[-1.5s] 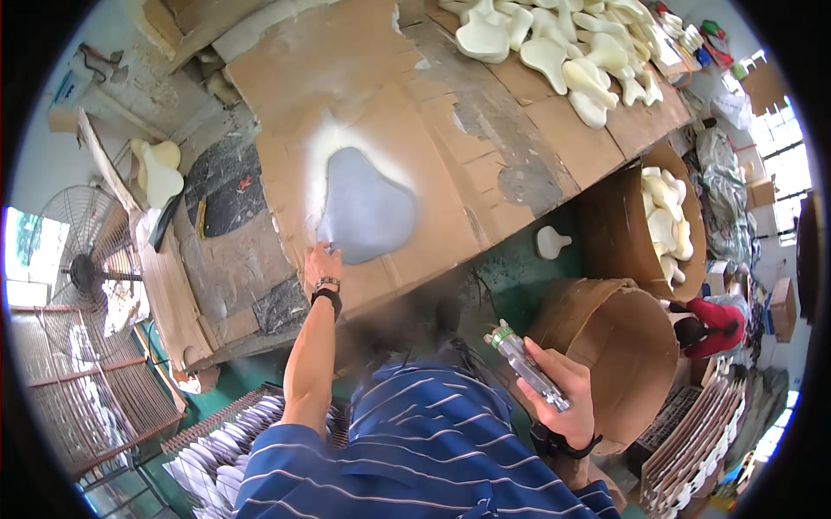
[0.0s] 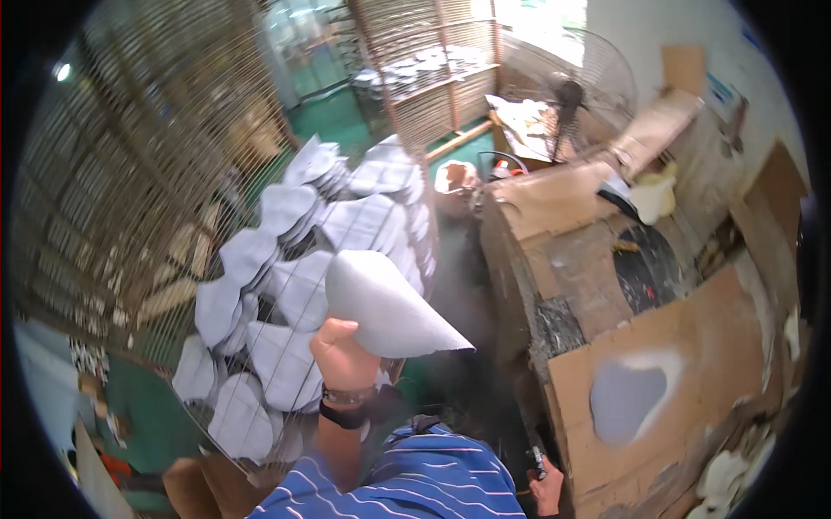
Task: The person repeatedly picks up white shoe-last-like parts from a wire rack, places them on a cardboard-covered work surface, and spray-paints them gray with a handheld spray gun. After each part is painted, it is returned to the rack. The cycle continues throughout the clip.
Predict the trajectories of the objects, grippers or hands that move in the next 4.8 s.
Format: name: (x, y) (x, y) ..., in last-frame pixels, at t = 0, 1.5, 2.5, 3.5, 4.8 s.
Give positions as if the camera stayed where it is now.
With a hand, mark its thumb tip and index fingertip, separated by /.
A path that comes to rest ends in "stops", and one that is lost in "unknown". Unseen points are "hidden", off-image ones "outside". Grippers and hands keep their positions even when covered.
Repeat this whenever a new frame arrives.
metal spray gun: (538, 463) (488, 411) (555, 486) outside outside
gray saddle-shaped fabric piece: (387, 309) (187, 359) (194, 376) hidden hidden
left hand: (346, 325)/(363, 284) (192, 379)/(193, 379) (446, 309)/(441, 292) (459, 353)/(457, 349) (468, 359)/(467, 343)
right hand: (530, 474)/(537, 455) (486, 421)/(483, 404) (549, 490)/(566, 476) outside outside

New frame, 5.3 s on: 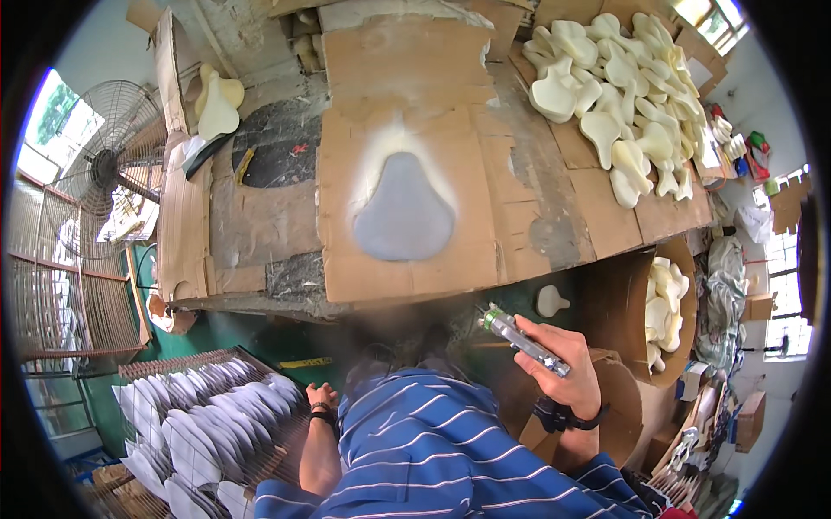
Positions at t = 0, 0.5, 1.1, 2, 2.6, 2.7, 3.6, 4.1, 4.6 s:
metal spray gun: (522, 340) (531, 323) (536, 344) (536, 379) (560, 384) (561, 383) (507, 400) (416, 456) (410, 497)
gray saddle-shaped fabric piece: (403, 211) (403, 211) (403, 211) (403, 211) (403, 211) (403, 211) (413, 198) (493, 182) (523, 498)
left hand: (325, 383)/(311, 380) (322, 369)/(308, 362) (324, 365)/(309, 360) (324, 339)/(313, 330) (364, 251)/(358, 240) (364, 250)/(357, 240) (374, 199)/(373, 195) (450, 161)/(472, 166) (543, 483)/(552, 485)
right hand: (520, 357)/(522, 316) (524, 339)/(533, 300) (531, 363)/(537, 322) (533, 397)/(538, 356) (551, 399)/(565, 365) (551, 398)/(566, 365) (496, 415)/(522, 381) (393, 467)/(443, 454) (396, 495)/(428, 497)

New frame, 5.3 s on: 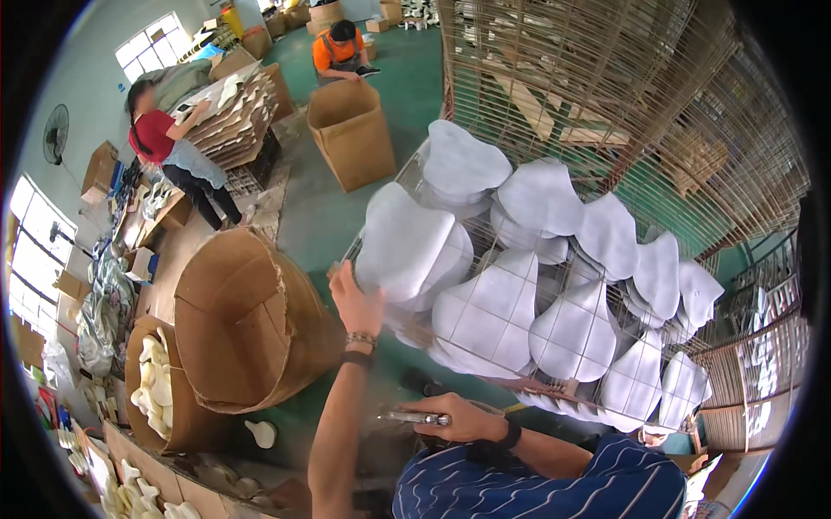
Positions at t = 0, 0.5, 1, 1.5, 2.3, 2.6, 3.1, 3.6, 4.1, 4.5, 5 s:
metal spray gun: (415, 418) (395, 440) (354, 518) outside outside outside outside outside outside outside outside
left hand: (373, 289)/(347, 261) (342, 342)/(329, 323) outside (437, 511)/(436, 509) (464, 445)/(464, 444) (466, 467)/(467, 463) (475, 457)/(475, 453) (475, 452)/(474, 447) (470, 465)/(470, 461) (469, 466)/(469, 463) (466, 471)/(467, 467)
right hand: (416, 429)/(399, 407) (403, 454)/(376, 432) (372, 518)/(336, 518) outside outside outside outside outside outside outside outside

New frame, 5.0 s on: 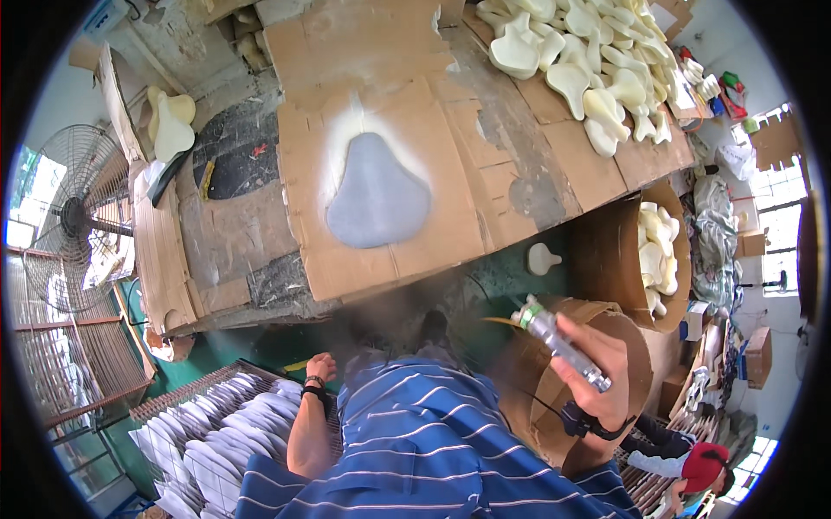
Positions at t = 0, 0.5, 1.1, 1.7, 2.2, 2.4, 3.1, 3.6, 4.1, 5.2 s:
metal spray gun: (561, 343) (553, 353) (570, 378) (516, 398) (424, 450) (425, 423) hidden hidden (450, 443) (521, 342)
gray saddle-shaped fabric piece: (377, 196) (377, 196) (377, 196) (378, 194) (460, 158) (519, 234) outside outside outside hidden
left hand: (328, 355)/(329, 354) (326, 347)/(327, 346) (341, 253)/(333, 249) (336, 222)/(330, 216) (421, 145)/(430, 106) (476, 198)/(509, 170) outside outside (482, 488)/(492, 475) (323, 380)/(324, 379)
right hand: (557, 364)/(562, 316) (550, 373)/(553, 330) (563, 396)/(573, 355) (505, 415)/(527, 380) (405, 454)/(441, 435) (412, 430)/(437, 416) (410, 414)/(413, 413) (407, 429)/(413, 426) (438, 450)/(457, 442) (516, 365)/(527, 316)

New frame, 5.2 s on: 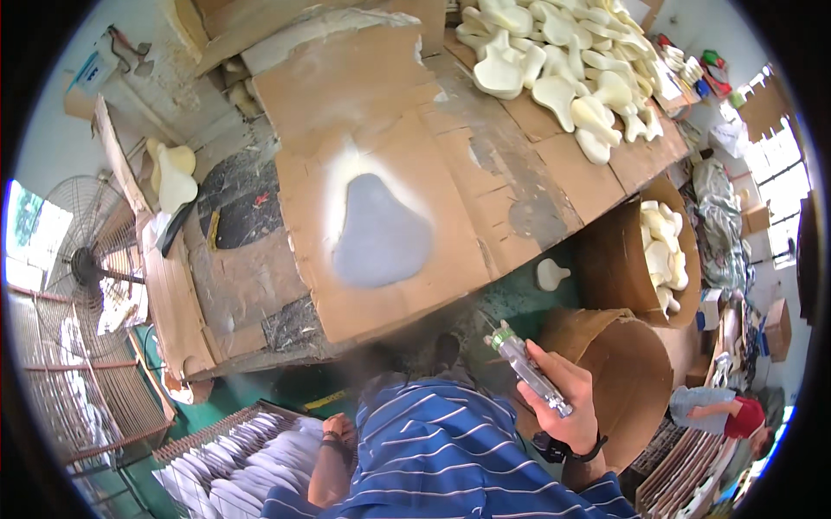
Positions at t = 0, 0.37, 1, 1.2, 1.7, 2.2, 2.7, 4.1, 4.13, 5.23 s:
metal spray gun: (527, 368) (525, 374) (560, 349) (545, 339) (524, 349) (527, 356) (548, 347) (561, 380) (561, 380) (501, 390)
gray saddle-shaped fabric piece: (379, 236) (379, 236) (379, 236) (384, 231) (380, 234) (380, 234) (380, 234) (388, 236) (388, 235) (369, 209)
left hand: (342, 414)/(343, 413) (343, 393)/(346, 394) (376, 285)/(379, 260) (388, 286)/(388, 261) (374, 307)/(373, 287) (339, 365)/(339, 353) (345, 369)/(345, 358) (356, 275)/(350, 268) (355, 275)/(350, 268) (329, 218)/(333, 204)
right hand: (524, 390)/(530, 344) (542, 394)/(520, 350) (556, 369)/(560, 324) (541, 359)/(546, 314) (525, 371)/(519, 325) (529, 378)/(521, 332) (544, 368)/(546, 325) (554, 398)/(562, 363) (553, 398)/(561, 364) (495, 404)/(500, 374)

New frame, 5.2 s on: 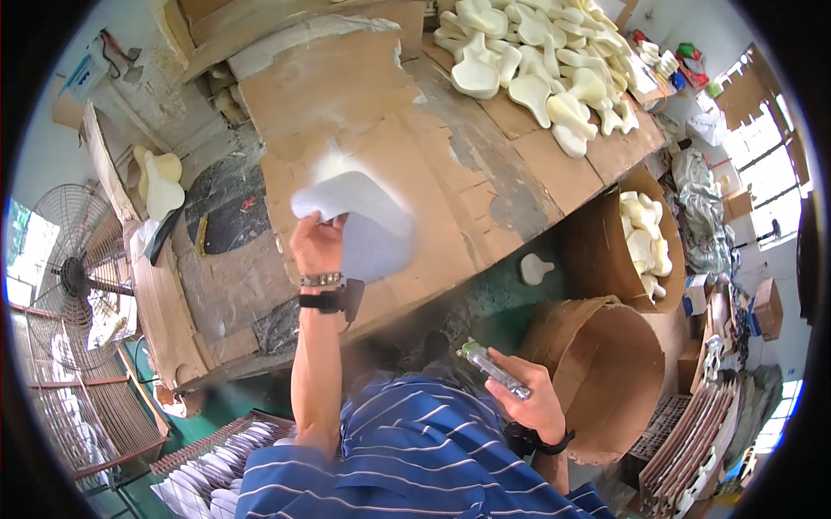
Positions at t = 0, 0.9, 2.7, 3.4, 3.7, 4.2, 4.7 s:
metal spray gun: (493, 370) (421, 272) (424, 273) (425, 295) (460, 345) (495, 370) (507, 351)
gray saddle-shaped fabric piece: (348, 201) outside outside hidden hidden hidden hidden
left hand: (309, 219)/(312, 205) outside (336, 509)/(327, 512) (381, 444)/(382, 445) (316, 407)/(316, 405) (328, 414)/(328, 409) (329, 413)/(327, 408)
right hand: (490, 384)/(491, 354) (426, 280)/(427, 275) (432, 282)/(429, 274) (427, 303)/(423, 289) (460, 360)/(459, 329) (492, 388)/(494, 345) (503, 369)/(503, 328)

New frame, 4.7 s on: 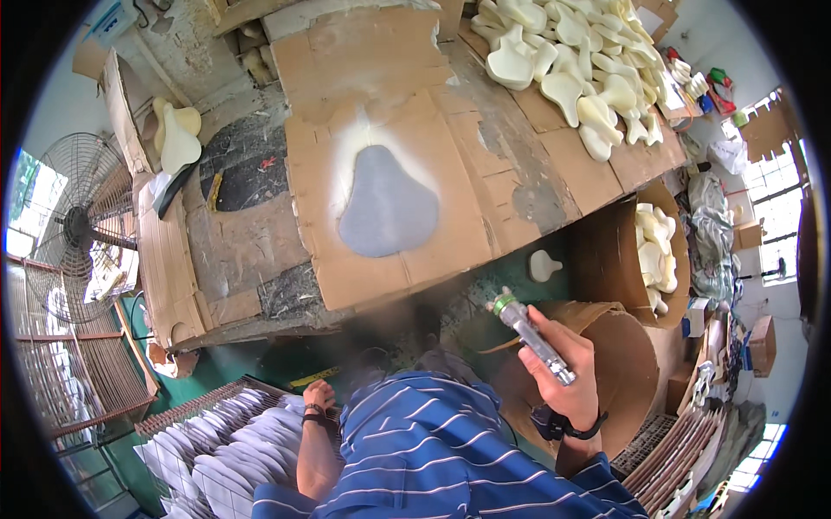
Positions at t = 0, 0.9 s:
metal spray gun: (531, 336) (517, 297)
right hand: (524, 354)/(531, 312) (517, 316)/(515, 269)

